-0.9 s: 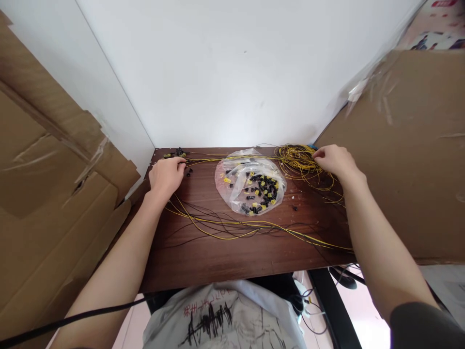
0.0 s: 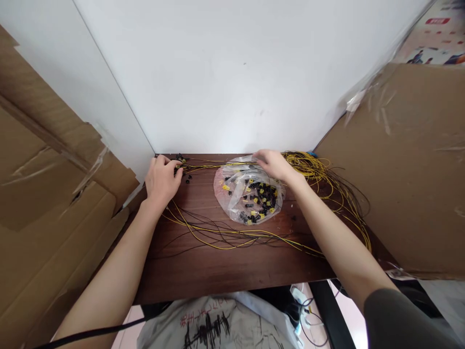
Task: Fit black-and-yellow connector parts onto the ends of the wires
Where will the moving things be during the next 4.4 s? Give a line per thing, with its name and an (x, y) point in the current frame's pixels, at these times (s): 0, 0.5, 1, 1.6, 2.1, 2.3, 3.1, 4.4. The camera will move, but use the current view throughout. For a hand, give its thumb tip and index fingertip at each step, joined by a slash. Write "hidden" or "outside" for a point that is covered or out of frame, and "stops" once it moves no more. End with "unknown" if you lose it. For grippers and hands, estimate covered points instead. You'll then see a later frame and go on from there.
left hand: (182, 168)/(181, 165) (214, 171)/(215, 162) (208, 171)/(210, 172) (203, 173)/(203, 174) (199, 173)/(201, 174) (201, 171)/(203, 170) (205, 189)/(212, 194) (228, 224)/(224, 226)
right hand: (258, 161)/(252, 157) (250, 166)/(244, 166) (259, 171)/(256, 168) (280, 174)/(281, 175) (261, 187)/(255, 187) (256, 203)/(252, 200) (255, 197)/(249, 199) (242, 207)/(234, 211)

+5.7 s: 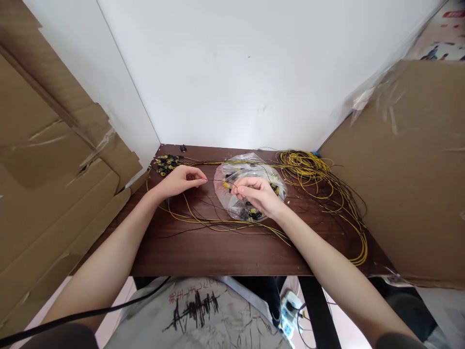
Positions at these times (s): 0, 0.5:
right hand: (237, 190)/(236, 193) (250, 199)/(250, 203)

